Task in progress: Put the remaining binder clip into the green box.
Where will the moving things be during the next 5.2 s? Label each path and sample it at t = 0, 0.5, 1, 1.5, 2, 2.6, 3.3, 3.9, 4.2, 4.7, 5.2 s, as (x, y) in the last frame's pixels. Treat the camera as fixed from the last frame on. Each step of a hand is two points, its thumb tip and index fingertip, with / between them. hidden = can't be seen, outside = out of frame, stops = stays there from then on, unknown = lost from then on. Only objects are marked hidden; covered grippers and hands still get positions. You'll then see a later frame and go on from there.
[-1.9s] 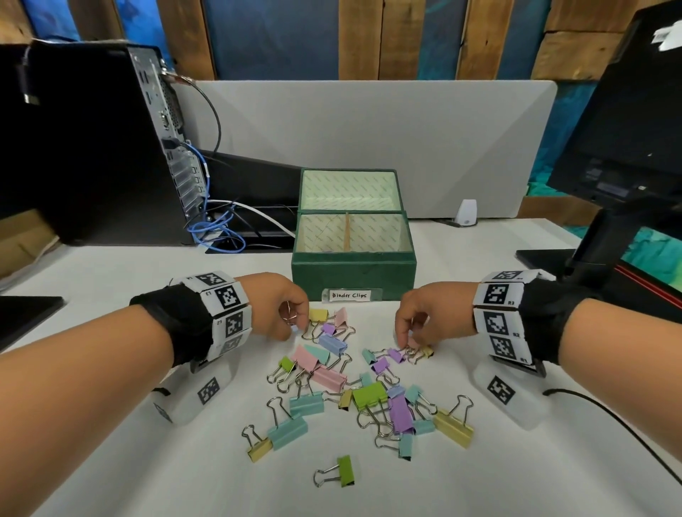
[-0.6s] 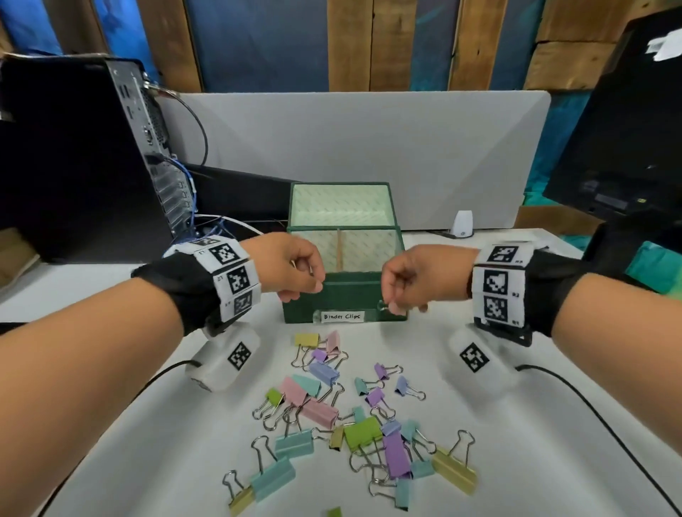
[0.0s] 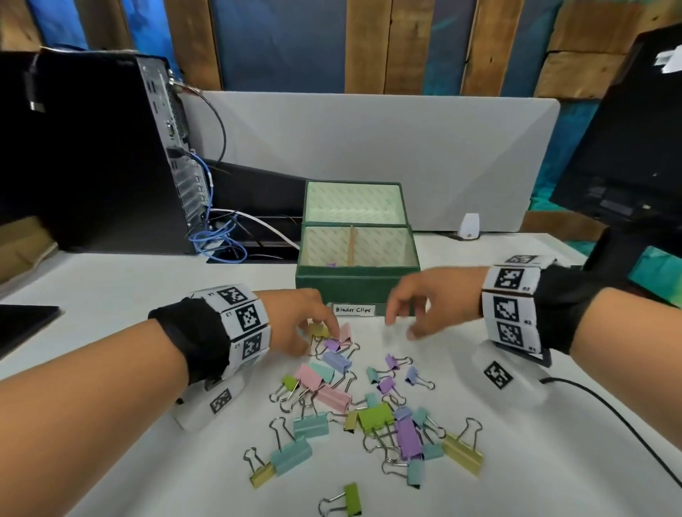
medium yellow binder clip: (319, 330) (319, 330) (319, 330) (319, 330) (319, 330) (319, 330) (319, 330) (319, 330) (319, 330) (319, 330) (346, 328)
small pink binder clip: (344, 333) (344, 333) (344, 333) (344, 333) (344, 333) (344, 333) (344, 333) (344, 333) (344, 333) (344, 333) (367, 340)
small purple binder clip: (391, 361) (391, 361) (405, 365) (418, 368) (432, 369) (454, 377) (459, 381) (428, 271) (391, 230) hidden hidden
small purple binder clip: (387, 385) (387, 385) (387, 385) (387, 385) (387, 385) (386, 384) (382, 353) (349, 260) (357, 232) hidden hidden
small blue binder clip: (411, 375) (405, 368) (435, 382) (429, 369) hidden hidden (449, 387) (411, 281) hidden hidden hidden
left hand: (310, 348)/(343, 334) (327, 354)/(340, 340) (332, 355)/(344, 340) (323, 356)/(331, 347) (333, 336)/(348, 338) (386, 398)/(399, 379) (383, 359)/(396, 345) (355, 272)/(357, 257) (360, 239)/(362, 228) (365, 255)/(372, 242) (336, 341)/(361, 325)
right hand: (400, 337)/(383, 324) (400, 381)/(368, 355) (402, 368)/(384, 364) (423, 383)/(392, 372) (428, 382)/(415, 375) (439, 386)/(420, 375) (449, 407)/(432, 382) (407, 294)/(411, 284) (387, 237)/(379, 226) (398, 278)/(400, 278) (379, 353)/(347, 349)

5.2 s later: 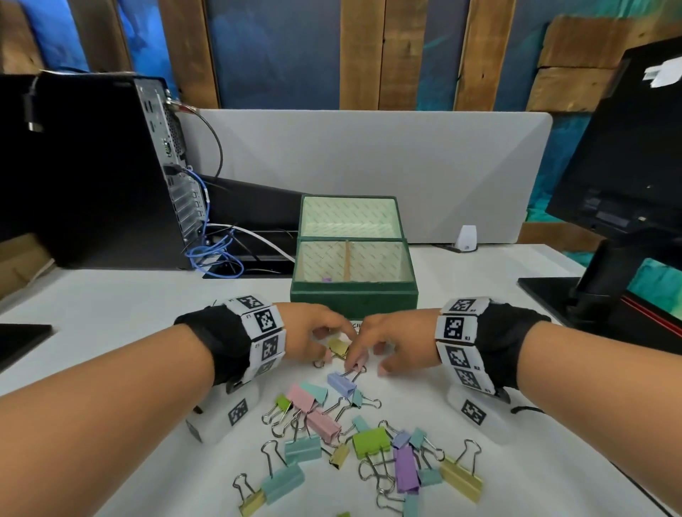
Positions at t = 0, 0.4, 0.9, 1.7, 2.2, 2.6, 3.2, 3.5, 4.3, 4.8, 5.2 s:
pink and teal binder clip pair: (307, 395) (307, 395) (307, 395) (307, 395) (307, 395) (310, 392) (309, 380) (306, 374) (316, 246) hidden hidden
medium blue binder clip: (341, 384) (341, 384) (341, 384) (341, 384) (344, 381) (348, 365) (350, 359) (354, 347) hidden hidden hidden
medium yellow binder clip: (338, 348) (325, 351) (320, 348) (310, 241) hidden hidden hidden hidden hidden hidden hidden
small pink binder clip: (357, 362) (374, 365) (360, 265) hidden hidden hidden hidden hidden hidden hidden hidden
small teal binder clip: (357, 398) (357, 398) (357, 398) (357, 398) (357, 398) (357, 398) (357, 398) (357, 398) (357, 398) (357, 398) (381, 392)
left hand: (331, 358)/(356, 342) (330, 355)/(338, 347) (322, 353)/(333, 350) (319, 255)/(320, 236) (311, 367)/(328, 346) (312, 416)/(339, 384) (313, 410)/(332, 378) (305, 400)/(330, 375) (322, 258)/(329, 234) (311, 330)/(321, 315) (293, 412)/(311, 397)
right hand: (375, 371)/(342, 367) (372, 367)/(364, 363) (360, 275)/(356, 265) (348, 358)/(333, 338) (346, 391)/(325, 372) (347, 372)/(336, 356) (350, 350)/(336, 344) (356, 334)/(341, 337) (355, 277)/(343, 272) (371, 390)/(334, 377) (385, 410)/(363, 397)

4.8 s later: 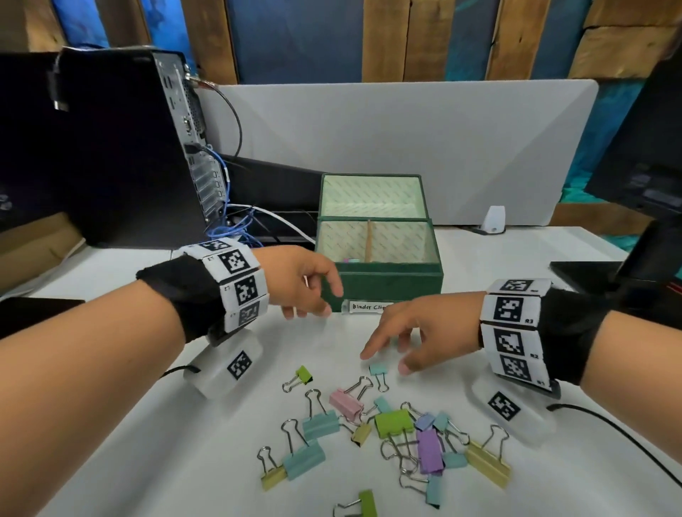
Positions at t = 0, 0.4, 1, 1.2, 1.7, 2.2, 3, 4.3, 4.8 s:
small yellow binder clip: (273, 476) (273, 476) (273, 476) (273, 476) (281, 454) hidden hidden hidden hidden
small green binder clip: (304, 374) (311, 379) (318, 366) (321, 365) (329, 365) (337, 365) (320, 360) (351, 241) hidden
small teal binder clip: (377, 368) (408, 381) hidden hidden hidden hidden hidden hidden hidden
small blue binder clip: (424, 422) (424, 422) (424, 422) (424, 422) (421, 391) (418, 370) (438, 374) hidden hidden
left hand: (333, 311)/(342, 296) (315, 390)/(333, 376) (316, 389)/(343, 366) (298, 411)/(337, 379) (281, 473)/(334, 367) (324, 387)/(357, 353) (323, 373)/(331, 368) (357, 249)/(363, 246) (415, 243)/(413, 235)
right hand: (394, 372)/(356, 358) (408, 392)/(385, 379) (439, 439)/(389, 400) (440, 440)/(392, 409) (418, 411)/(388, 397) (416, 385)/(390, 374) (440, 401)/(420, 384) (416, 232)/(395, 226) (447, 299)/(432, 295)

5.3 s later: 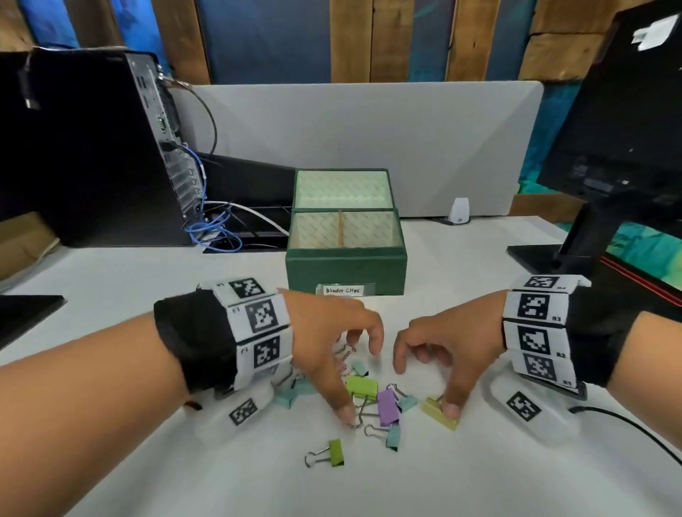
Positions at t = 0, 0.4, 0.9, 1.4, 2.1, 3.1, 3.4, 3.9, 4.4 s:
large yellow binder clip: (439, 413) (420, 386) (428, 378) (436, 371) stops
large green binder clip: (361, 387) (361, 387) (366, 380) (351, 363) stops
large purple binder clip: (388, 406) (388, 406) (392, 401) (385, 366) stops
small green binder clip: (336, 452) (340, 413) hidden hidden hidden hidden (334, 251) hidden hidden
small teal binder clip: (393, 436) (393, 436) (393, 436) (393, 436) (393, 436) (353, 428) (367, 412) (416, 226) (385, 207)
small yellow binder clip: (335, 391) (335, 391) (335, 391) (335, 391) (335, 391) (335, 391) (335, 391) (335, 391) (315, 344)
small teal binder clip: (407, 403) (407, 403) (397, 382) (400, 350) (399, 233) hidden hidden hidden hidden
small teal binder clip: (360, 369) hidden hidden hidden (353, 363) (353, 261) (353, 231) hidden hidden
left hand: (362, 421)/(384, 357) (342, 433)/(343, 379) (357, 390)/(362, 348) (345, 363)/(372, 345) (347, 358)/(367, 349) (336, 298)/(333, 289) (353, 239)/(341, 232) (384, 227)/(381, 213) (315, 349)/(328, 337)
right hand: (440, 416)/(392, 374) (412, 397)/(389, 367) (385, 435)/(373, 371) (396, 358)/(382, 355) (390, 240)/(376, 225) (369, 439)/(329, 433) (364, 426)/(349, 421) (413, 236)/(408, 230) (382, 212)/(382, 203)

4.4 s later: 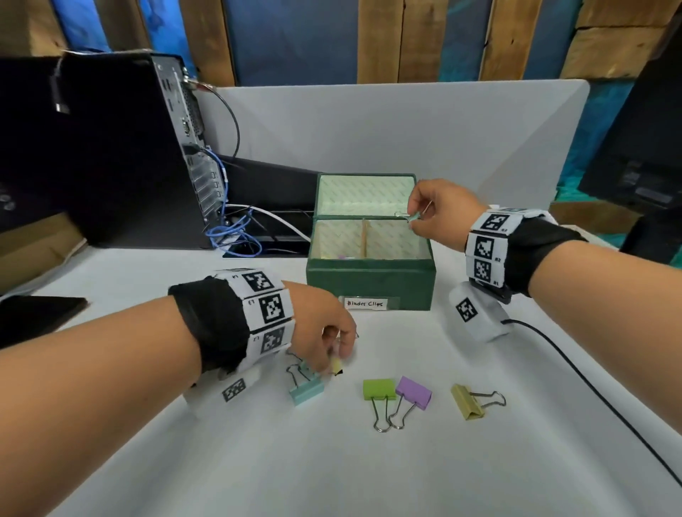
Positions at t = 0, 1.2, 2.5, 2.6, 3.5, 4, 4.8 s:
large green binder clip: (379, 389) (379, 389) (379, 389) (379, 389) (379, 389) (379, 389) (388, 376)
large purple binder clip: (413, 392) (413, 392) (413, 392) (413, 392) (410, 383) (414, 374) (415, 363)
large teal binder clip: (307, 391) (307, 391) (301, 381) (297, 375) hidden hidden hidden
large pink binder clip: (344, 341) (344, 341) (344, 341) (344, 341) (344, 341) (358, 324) (348, 335)
small yellow binder clip: (336, 365) (399, 221) hidden hidden hidden hidden hidden
left hand: (336, 369)/(349, 356) (403, 226)/(405, 222) (300, 398)/(319, 377) (297, 388)/(313, 371) (343, 240)/(353, 221) (356, 357)/(373, 307) (348, 342)/(364, 328)
right hand: (410, 222)/(410, 213) (462, 417)/(442, 385) (341, 238)/(340, 213) (349, 238)/(347, 222) (408, 404)/(375, 382) (408, 387)/(386, 360) (407, 372)/(356, 371)

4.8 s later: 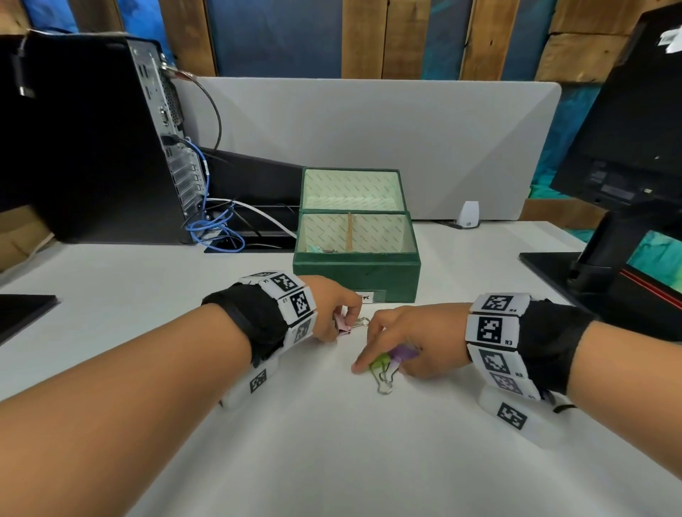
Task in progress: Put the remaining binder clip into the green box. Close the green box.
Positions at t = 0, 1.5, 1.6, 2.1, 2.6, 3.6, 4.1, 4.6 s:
green box with hinged lid: (356, 255) (356, 255) (356, 255) (346, 267) (344, 273) (346, 286) stops
large green binder clip: (379, 365) (405, 340) (407, 335) (412, 323) hidden hidden hidden hidden
large purple binder clip: (403, 353) hidden hidden (425, 347) (350, 232) (323, 287) (323, 287) hidden
left hand: (337, 334)/(352, 321) (307, 249)/(321, 220) (306, 250)/(317, 226) (295, 259)/(311, 244) (295, 265)/(300, 225) (287, 285)/(282, 235) (247, 176)/(273, 207) (297, 234)/(295, 218)
right hand: (396, 361)/(346, 362) (394, 347)/(380, 344) (398, 347)/(388, 346) (410, 346)/(418, 330) (335, 225)/(347, 210) (375, 209)/(389, 198) (404, 212)/(402, 164) (400, 289)/(391, 232)

